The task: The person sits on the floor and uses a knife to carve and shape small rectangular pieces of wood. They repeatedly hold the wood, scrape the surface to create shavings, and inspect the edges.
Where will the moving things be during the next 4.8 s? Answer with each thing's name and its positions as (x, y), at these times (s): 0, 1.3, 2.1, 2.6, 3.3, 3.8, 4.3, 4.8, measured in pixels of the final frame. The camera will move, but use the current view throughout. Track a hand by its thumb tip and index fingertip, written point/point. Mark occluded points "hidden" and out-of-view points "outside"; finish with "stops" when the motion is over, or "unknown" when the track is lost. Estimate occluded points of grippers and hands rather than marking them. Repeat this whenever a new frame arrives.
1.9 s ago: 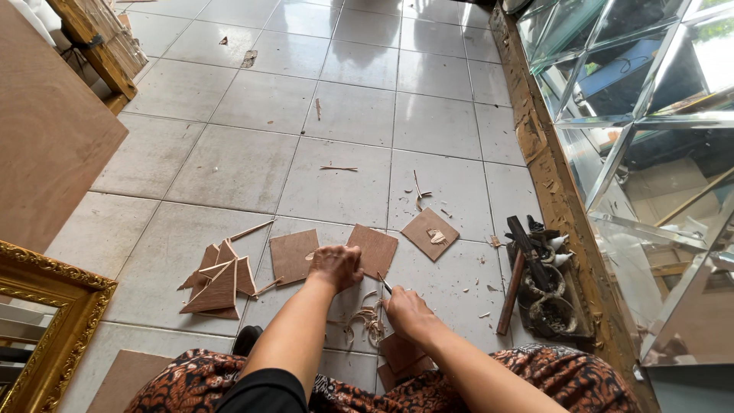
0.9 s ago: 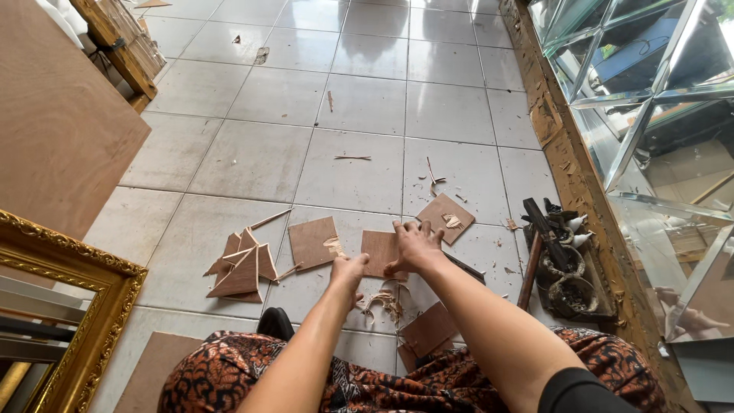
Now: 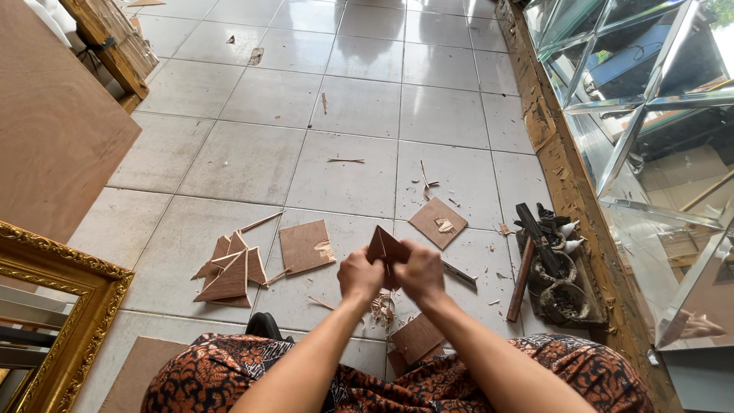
carving knife: (458, 273) (458, 273) (458, 273) (458, 273) (424, 254) (405, 273) stops
plywood piece cut into a triangle: (387, 251) (390, 263) (476, 234) (408, 233) (373, 250) (375, 251) (378, 251) (375, 256)
triangular plywood piece: hidden hidden (324, 251) (340, 256) stops
left hand: (377, 262)/(372, 249) (386, 247)/(382, 252) (298, 245)/(301, 265) (409, 231)/(389, 233) (370, 259)/(373, 254) (371, 260)/(377, 254) (370, 262)/(377, 256) (370, 264)/(373, 260)
right hand: (399, 261)/(394, 248) (393, 242)/(406, 250) (497, 221)/(493, 237) (402, 239)/(409, 238) (425, 274)/(427, 269) (420, 286)/(416, 286) stops

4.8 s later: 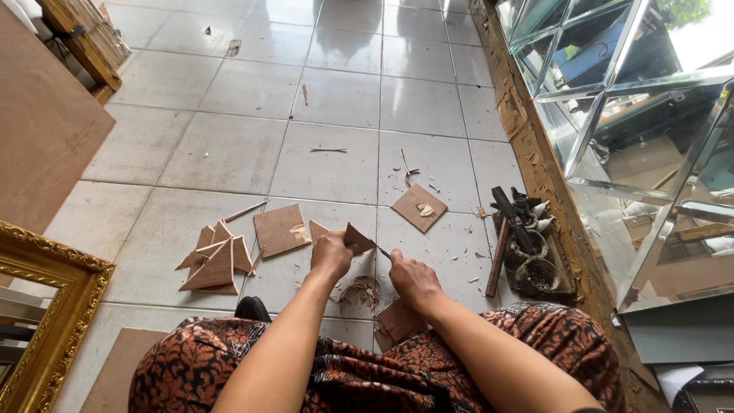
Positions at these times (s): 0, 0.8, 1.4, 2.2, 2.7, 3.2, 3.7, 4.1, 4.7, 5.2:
carving knife: (384, 252) (413, 221) (384, 237) (379, 258) (374, 259) (368, 249) (366, 241) (367, 246) (369, 242) (393, 233)
plywood piece cut into a triangle: (357, 241) (373, 226) (364, 246) (348, 245) (348, 248) (347, 247) (349, 250) (352, 248) (352, 248) (375, 259)
left hand: (352, 248)/(355, 244) (333, 257)/(321, 260) (357, 237)/(366, 259) (347, 242)/(348, 253) (347, 243)/(347, 255) (345, 243)/(345, 255) (348, 245)/(347, 256) (352, 244)/(351, 254) (350, 245)/(352, 255) (376, 250)/(357, 265)
right hand: (402, 268)/(397, 266) (396, 233)/(397, 235) (380, 247)/(379, 245) (386, 269)/(396, 281) (379, 269)/(389, 283) (373, 259)/(383, 275) (372, 254)/(382, 269) (374, 257)/(384, 271) (379, 256)/(385, 269) (388, 245)/(387, 260)

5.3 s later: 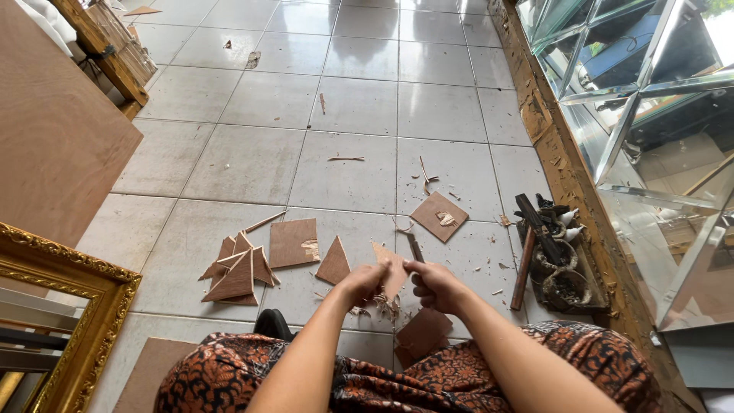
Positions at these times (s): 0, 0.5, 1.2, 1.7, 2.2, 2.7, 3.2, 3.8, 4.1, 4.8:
carving knife: (415, 249) (411, 245) (395, 248) (393, 271) (395, 273) (396, 275) (411, 271) (395, 277) (395, 274) (402, 272)
plywood piece cut into a triangle: (391, 271) (382, 254) (372, 250) (374, 257) (374, 257) (378, 261) (380, 260) (375, 260) (375, 259) (384, 262)
triangular plywood piece: (333, 264) (299, 296) (311, 298) stops
left hand: (393, 264)/(383, 288) (358, 261)/(338, 269) (381, 240)/(382, 262) (368, 250)/(371, 265) (371, 250)/(378, 265) (372, 257)/(378, 268) (375, 255)/(381, 268) (371, 258)/(377, 269) (370, 257)/(375, 267) (378, 259)/(383, 271)
right hand: (404, 265)/(407, 274) (400, 258)/(398, 264) (389, 258)/(386, 274) (398, 271)/(419, 300) (400, 271)/(422, 300) (399, 274)/(421, 303) (411, 269)/(426, 301) (397, 276)/(420, 303) (396, 272)/(417, 297) (406, 270)/(427, 298)

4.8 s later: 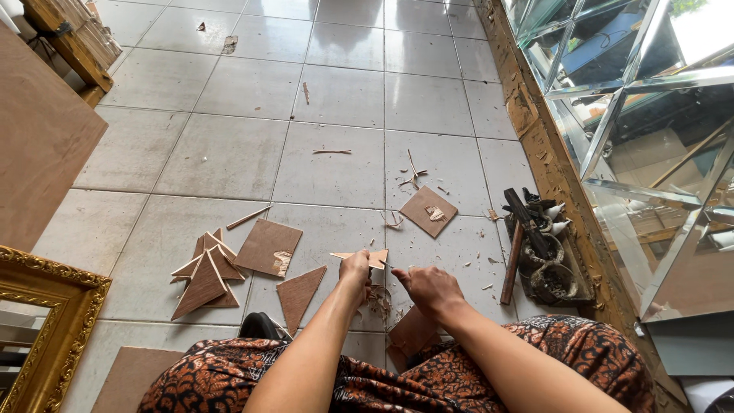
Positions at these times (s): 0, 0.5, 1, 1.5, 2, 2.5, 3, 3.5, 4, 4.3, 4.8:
carving knife: (391, 268) (398, 262) (397, 264) (393, 266) (394, 264) (394, 262) (396, 262) (404, 214) (394, 251) (384, 250) (382, 263)
plywood piece cut into a triangle: (372, 258) (370, 260) (374, 260) (373, 260) (373, 261) (373, 260) (375, 260) (347, 223) (355, 244) (352, 251) (353, 254)
left hand: (366, 255)/(372, 267) (368, 255)/(370, 265) (369, 256)/(374, 268) (367, 258)/(373, 271) (367, 256)/(371, 267) (369, 255)/(373, 267) (371, 254)/(374, 267) (363, 231)/(354, 229) (355, 253)/(357, 249) (346, 261)/(354, 254) (346, 264)/(354, 260)
right hand: (395, 267)/(416, 294) (399, 263)/(420, 287) (402, 258)/(424, 286) (394, 265)/(418, 289) (397, 259)/(419, 287) (400, 258)/(421, 288) (399, 259)/(421, 282) (397, 230)/(400, 238) (403, 266)/(398, 258) (394, 264)/(395, 260) (397, 279)/(398, 280)

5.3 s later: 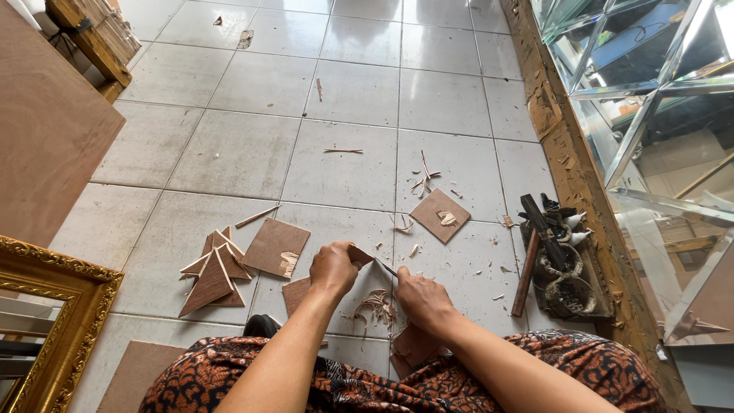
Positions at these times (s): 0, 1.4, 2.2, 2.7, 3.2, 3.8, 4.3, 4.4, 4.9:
carving knife: (388, 268) (404, 239) (393, 255) (397, 265) stops
plywood piece cut into a triangle: (360, 256) (370, 243) (375, 253) (376, 259) stops
left hand: (353, 266)/(360, 261) (355, 246)/(359, 244) (361, 255)/(368, 241) stops
right hand: (406, 283)/(404, 285) (406, 258)/(400, 258) (401, 271)/(405, 277) (409, 278)/(414, 286) stops

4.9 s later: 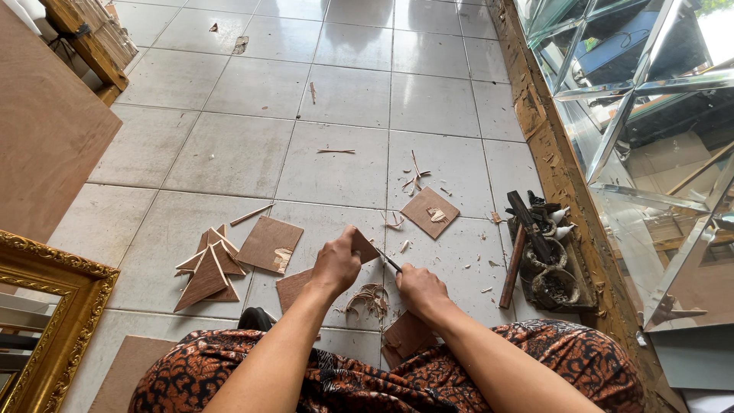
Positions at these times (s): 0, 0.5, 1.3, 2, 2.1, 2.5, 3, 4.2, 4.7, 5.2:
carving knife: (390, 262) (409, 234) (281, 218) (420, 244) (409, 239) (402, 240) (400, 238) (381, 250) (383, 280) (381, 277)
plywood piece cut into a triangle: (364, 247) (362, 251) (215, 264) stops
triangular plywood piece: (291, 288) (291, 288) (291, 292) (343, 257) (354, 258) (363, 262) (380, 261) (341, 260) stops
left hand: (357, 255)/(360, 236) (358, 257)/(347, 245) (343, 279)/(336, 266) (342, 282)/(339, 246) (361, 270)/(345, 239) (352, 266)/(352, 242) (365, 260)/(376, 258) (351, 253)/(350, 273) (338, 252)/(341, 266) (341, 253)/(342, 264)
right hand: (400, 273)/(405, 281) (394, 253)/(396, 254) (275, 242)/(278, 236) (407, 266)/(406, 265) (395, 261)/(395, 260) (382, 264)/(386, 258) (384, 258)/(383, 251) (382, 268)/(377, 271) (390, 285)/(390, 290) (391, 286)/(392, 288)

